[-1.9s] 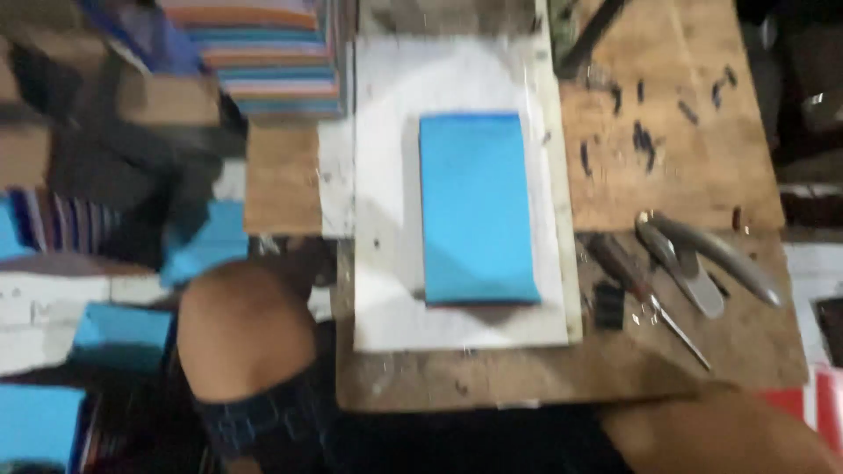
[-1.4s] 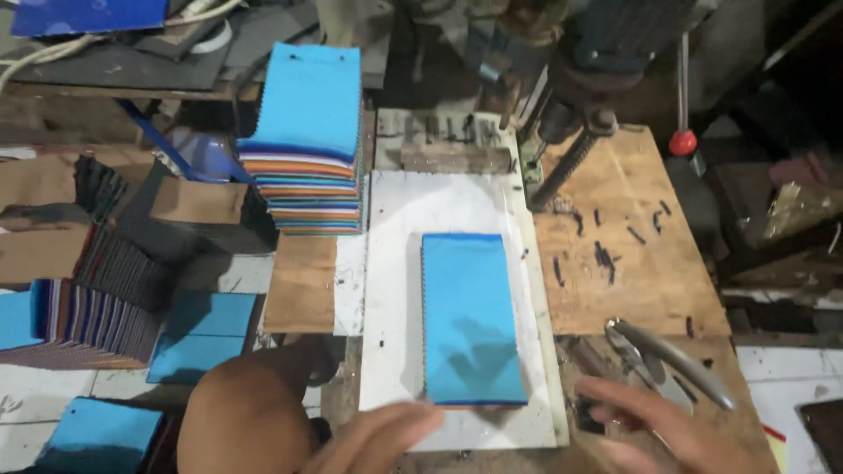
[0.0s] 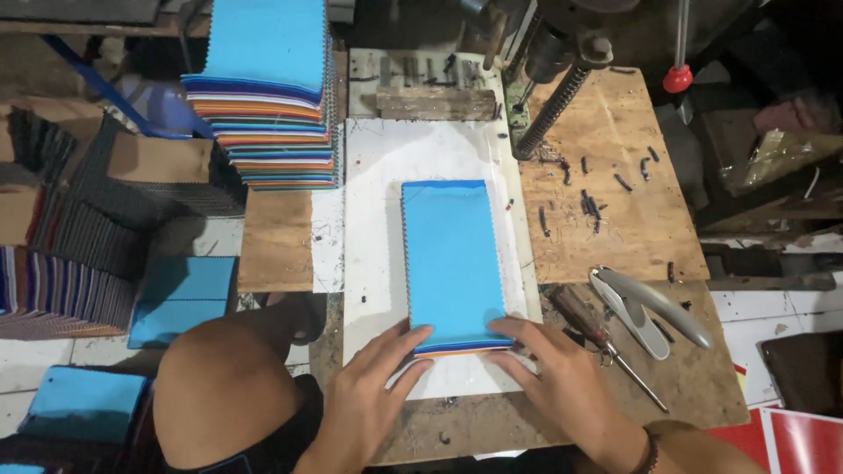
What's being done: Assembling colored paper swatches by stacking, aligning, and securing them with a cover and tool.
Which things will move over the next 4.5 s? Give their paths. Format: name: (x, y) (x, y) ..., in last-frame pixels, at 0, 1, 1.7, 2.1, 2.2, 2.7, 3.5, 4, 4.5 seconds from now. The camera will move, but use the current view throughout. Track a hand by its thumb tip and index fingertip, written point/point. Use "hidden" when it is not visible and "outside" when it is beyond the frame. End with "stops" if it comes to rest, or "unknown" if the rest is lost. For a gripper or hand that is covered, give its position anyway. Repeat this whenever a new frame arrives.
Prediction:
blue-topped swatch stack: (453, 266) (460, 264) (465, 289) (451, 288) (451, 288) (440, 298) (443, 303) (435, 303) (449, 308)
gray plier stapler: (641, 308) (641, 308) (617, 288) (599, 253) (566, 250) (437, 232) (429, 227) stops
left hand: (425, 365)/(427, 331) (405, 206)/(380, 183) (419, 206)/(423, 193) (404, 239)/(400, 229) (403, 236)/(399, 231) (409, 228)/(401, 241) (408, 231)/(408, 233) stops
right hand: (492, 359)/(495, 328) (482, 183)/(484, 169) (611, 301)/(614, 275) (597, 267)/(604, 231) (567, 268)/(558, 219) (448, 251)/(441, 221) (440, 251)/(448, 236) (442, 258)/(442, 221) (440, 247)/(440, 222)

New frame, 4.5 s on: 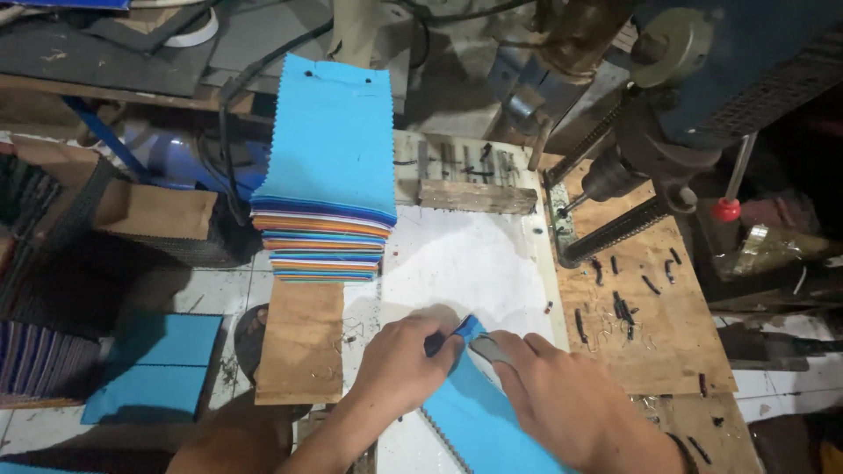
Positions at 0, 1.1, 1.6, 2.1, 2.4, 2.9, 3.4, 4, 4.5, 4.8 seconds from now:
blue-topped swatch stack: (481, 415) (498, 422) (489, 433) (493, 430) (502, 436) (491, 436) (501, 448) (496, 448) (517, 452) (516, 443)
gray plier stapler: (491, 352) (505, 375) (500, 362) (514, 393) (509, 366) (491, 366) (501, 394) (493, 375) (575, 402) (573, 346)
left hand: (458, 338)/(453, 343) (457, 338)/(453, 350) (458, 341)/(455, 338) (455, 343)/(450, 337) (454, 347)/(464, 335) (450, 349)/(465, 336) (457, 357)/(461, 332) (457, 360)/(462, 329) (460, 375)/(455, 333) outside/(459, 417)
right hand: (496, 370)/(490, 335) (501, 367)/(484, 330) (495, 377)/(480, 339) (511, 384)/(493, 343) (503, 375)/(496, 339) (493, 385)/(481, 350) (488, 361)/(480, 346) (501, 389)/(496, 342) (564, 373)/(544, 346) (589, 365)/(581, 337)

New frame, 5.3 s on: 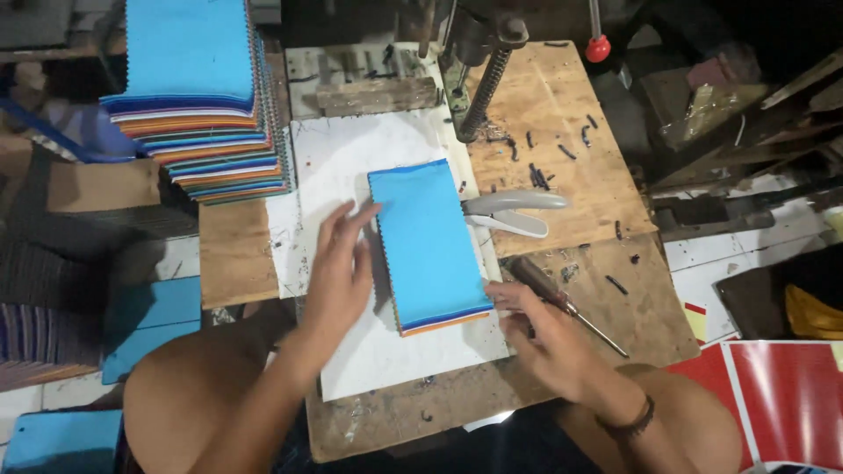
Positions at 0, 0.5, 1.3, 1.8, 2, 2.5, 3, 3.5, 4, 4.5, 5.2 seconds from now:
left hand: (363, 250)/(376, 210) (410, 340)/(404, 317) (414, 343)/(406, 301) (418, 338)/(407, 299) (424, 337)/(404, 293) (425, 331)/(392, 281) (426, 333)/(394, 278) (410, 189)/(396, 165) (447, 168)/(401, 168) (469, 203)/(414, 188) (447, 213)/(431, 194)
right hand: (506, 326)/(487, 294) (475, 326)/(482, 300) (467, 325)/(469, 295) (434, 321)/(441, 304) (431, 322)/(439, 304) (437, 312)/(444, 313) (437, 315)/(439, 306) (439, 317)/(442, 310) stops

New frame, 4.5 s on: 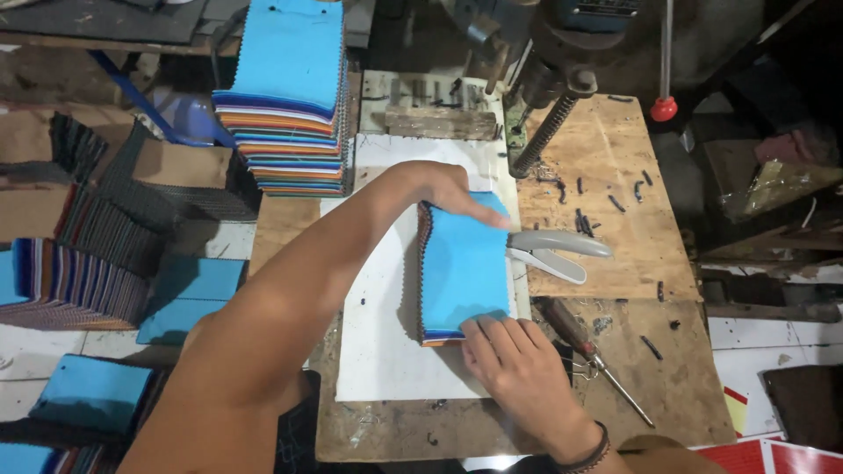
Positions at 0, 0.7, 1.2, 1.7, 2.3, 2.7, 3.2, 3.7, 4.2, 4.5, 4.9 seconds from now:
left hand: (508, 226)/(457, 205) (485, 234)/(471, 214) (500, 222)/(475, 184) (417, 284)/(417, 249) (394, 297)/(391, 265) (428, 203)/(397, 194) (451, 224)/(414, 191) (430, 305)/(419, 269) (393, 361)/(382, 311) (402, 363)/(399, 331) (404, 363)/(413, 349)
right hand: (464, 336)/(469, 325) (464, 335)/(466, 325) (462, 340)/(465, 328) (519, 341)/(509, 316) (509, 308)/(516, 279) (506, 251)/(510, 227) (502, 255)/(510, 226) (532, 306)/(525, 284) (477, 362)/(477, 325) (429, 352)/(444, 326) (429, 350)/(445, 328)

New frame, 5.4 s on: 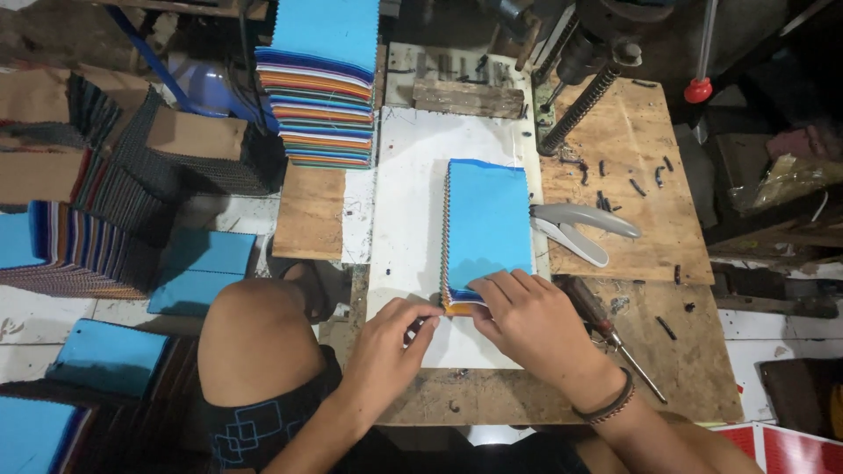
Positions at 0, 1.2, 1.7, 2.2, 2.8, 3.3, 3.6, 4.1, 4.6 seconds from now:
left hand: (433, 321)/(441, 313) (469, 271)/(470, 290) (466, 271)/(458, 302) (465, 285)/(444, 316) (465, 313)/(447, 270) (456, 321)/(461, 292) stops
right hand: (472, 307)/(477, 288) (544, 327)/(537, 315) (525, 316)/(529, 323) (529, 320)/(540, 276) (513, 325)/(520, 291) (521, 327)/(530, 291) (543, 328)/(533, 311) (554, 321)/(537, 303) (558, 322)/(541, 299)

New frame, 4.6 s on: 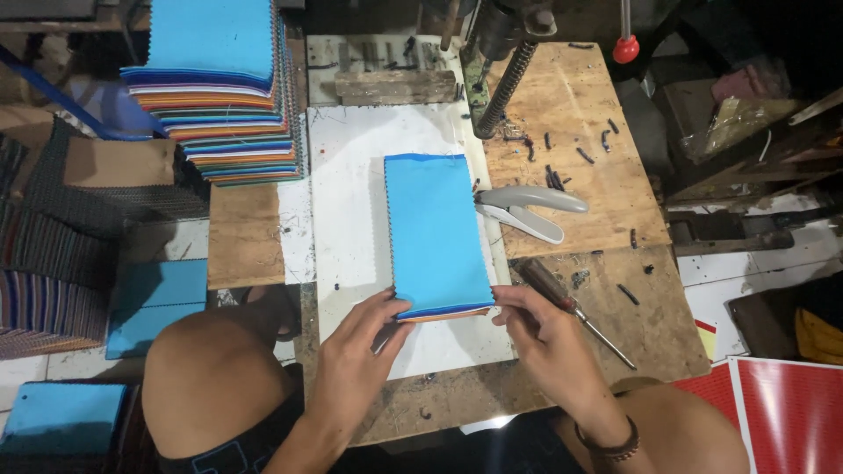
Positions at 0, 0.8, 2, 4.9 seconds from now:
left hand: (408, 330)/(408, 305) (409, 330)/(407, 306) (408, 320)/(382, 285) (389, 328)/(393, 313)
right hand: (512, 315)/(494, 293) (473, 293)/(485, 270) (481, 310)/(488, 273) (447, 387)/(448, 386)

